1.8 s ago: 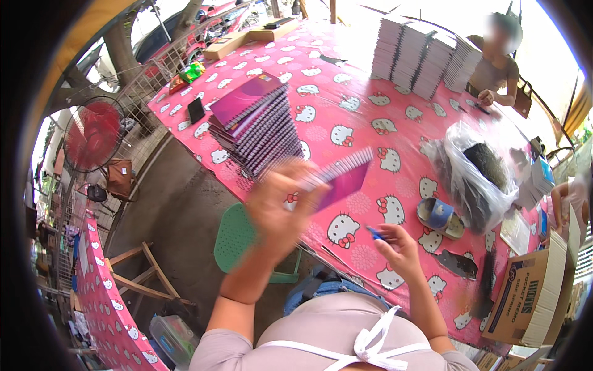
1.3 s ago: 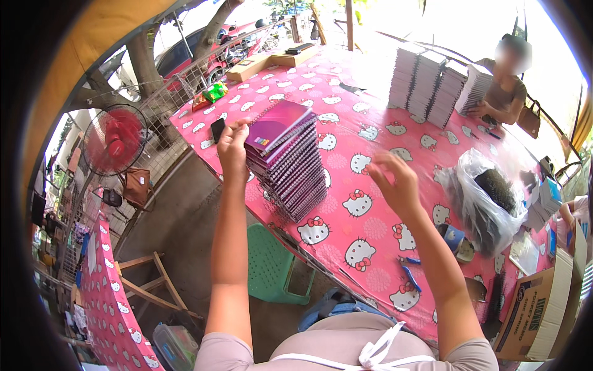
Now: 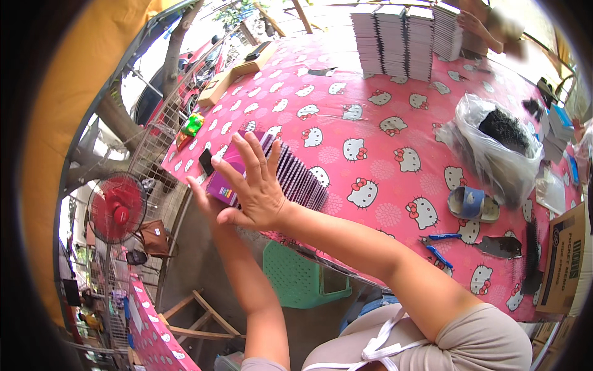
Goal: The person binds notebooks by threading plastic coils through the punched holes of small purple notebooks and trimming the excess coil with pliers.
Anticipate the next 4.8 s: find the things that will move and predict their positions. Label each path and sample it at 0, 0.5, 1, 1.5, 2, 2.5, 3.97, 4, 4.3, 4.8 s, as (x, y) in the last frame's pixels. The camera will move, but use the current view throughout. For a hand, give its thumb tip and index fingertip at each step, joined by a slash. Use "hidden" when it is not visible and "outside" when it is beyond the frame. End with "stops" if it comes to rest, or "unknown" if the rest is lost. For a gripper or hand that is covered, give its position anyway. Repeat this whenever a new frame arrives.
purple spiral notebook: (235, 170) (236, 174) (226, 179) (237, 179) (322, 130) (343, 116) stops
stack of purple spiral notebooks: (283, 178) (263, 191) (265, 192) (276, 189) (342, 153) (363, 143) stops
blue-handled cutting pliers: (435, 245) (435, 245) (435, 245) (435, 245) (435, 245) (437, 246) (379, 165) stops
left hand: (185, 180)/(215, 159) (209, 208)/(220, 185) (238, 198)/(257, 186) (262, 197)/(275, 189) (325, 177)/(333, 173) (299, 155)/(299, 150) (341, 165)/(330, 165) (340, 165)/(328, 167) (344, 165)/(329, 164) (348, 164)/(332, 160)
right hand: (218, 223)/(217, 160) (287, 136)/(286, 151) (315, 215)/(322, 214) (308, 210)/(330, 199) (368, 183)/(381, 178) (427, 267)/(443, 237) (374, 178)/(402, 161) (377, 179)/(405, 161) (373, 178)/(398, 160) (372, 179)/(399, 166)

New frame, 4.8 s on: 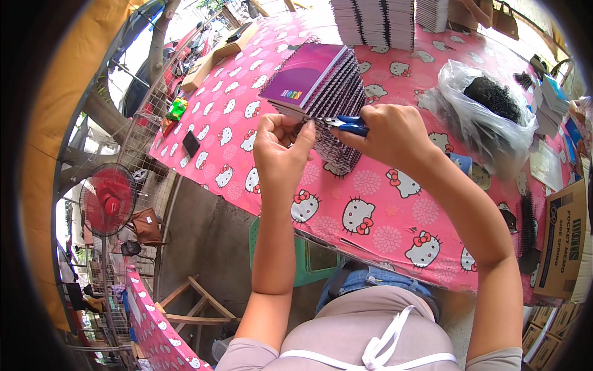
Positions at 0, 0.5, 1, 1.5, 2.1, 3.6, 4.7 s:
blue-handled cutting pliers: (347, 124) (353, 129) (360, 133) (364, 130) (356, 142) (365, 148) (368, 157)
bunch of black coil offcuts: hidden (291, 136) (296, 138) (307, 140) (306, 145) (325, 155) (315, 159)
left hand: (312, 123)/(295, 120) (314, 124)/(295, 123) (320, 126)/(301, 123) (326, 133)/(309, 128) (327, 139)/(312, 134) (344, 153)/(327, 143) (339, 156)/(320, 148)
right hand: (341, 139)/(372, 126) (349, 144)/(377, 131) (355, 143)/(382, 128) (353, 140)/(379, 125) (356, 155)/(381, 142) (360, 159)/(383, 144) (366, 167)/(385, 154)

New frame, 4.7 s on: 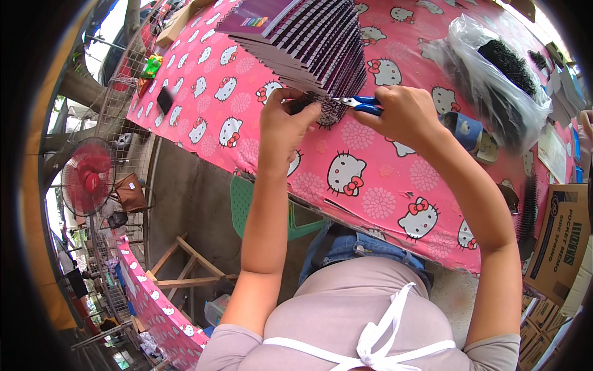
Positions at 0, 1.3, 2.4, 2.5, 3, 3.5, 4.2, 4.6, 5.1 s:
blue-handled cutting pliers: (363, 105) (370, 112) (361, 115) (362, 117) (374, 134) (384, 150) (383, 132) (374, 81) (329, 61)
bunch of black coil offcuts: (296, 106) (304, 114) (312, 116) (305, 120) (426, 125) hidden hidden hidden hidden
left hand: (326, 103)/(302, 92) (330, 111)/(310, 102) (334, 116)/(314, 107) (328, 119)/(310, 110) (434, 129)/(429, 121) (504, 104)/(493, 56) (485, 60)/outside (330, 9)/outside (327, 7)/outside
right hand: (359, 117)/(383, 104) (364, 120)/(388, 111) (354, 124)/(380, 116) (358, 128)/(383, 120) (382, 141)/(391, 115) (379, 146)/(388, 115) (385, 143)/(391, 118) (367, 99)/(381, 62) (329, 79)/(337, 39)

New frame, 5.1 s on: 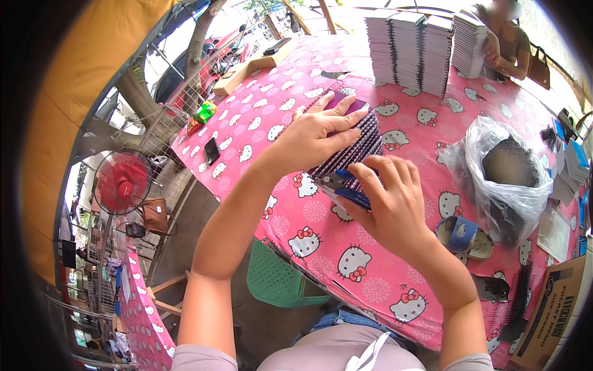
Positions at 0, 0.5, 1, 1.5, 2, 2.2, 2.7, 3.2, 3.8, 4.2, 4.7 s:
blue-handled cutting pliers: (347, 187) (358, 197) (346, 203) (358, 200) (346, 204) (359, 195) (362, 201) (363, 202) (363, 201) (357, 199) (367, 202)
left hand: (354, 137)/(363, 114) (347, 149)/(364, 110) (345, 159)/(371, 108) (339, 155)/(363, 107) (342, 159)/(366, 105) (340, 161)/(367, 107) (339, 168)/(369, 108) (337, 164)/(369, 107) (343, 158)/(371, 106) (342, 155)/(363, 104) (341, 152)/(360, 103)
right hand: (346, 200)/(355, 171) (353, 209)/(365, 179) (344, 200)/(348, 203) (355, 200)/(360, 202) (344, 197)/(349, 206) (352, 207)/(369, 184) (358, 213)/(370, 190) (359, 213)/(370, 191) (356, 212)/(371, 192) (353, 207)/(366, 191) (363, 213)/(379, 193)

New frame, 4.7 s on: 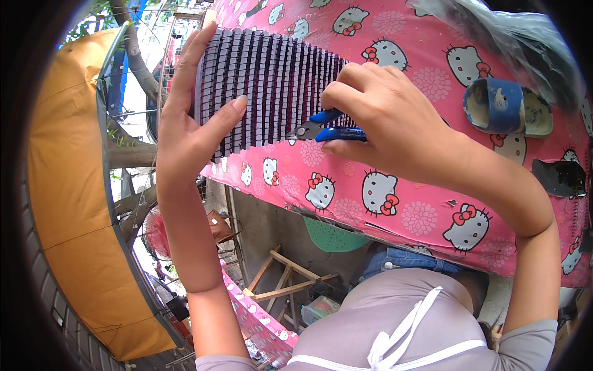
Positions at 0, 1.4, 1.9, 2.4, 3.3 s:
blue-handled cutting pliers: (327, 128) (325, 127) (321, 136) (338, 142) (345, 131)
left hand: (238, 101)/(215, 33) (253, 131)/(286, 108) (260, 128)/(292, 104) (265, 120)/(298, 101) (268, 124)/(311, 101)
right hand: (333, 145)/(335, 106) (342, 137)/(327, 102) (321, 147)/(347, 131) (331, 140)/(355, 134) (353, 139)/(351, 108)

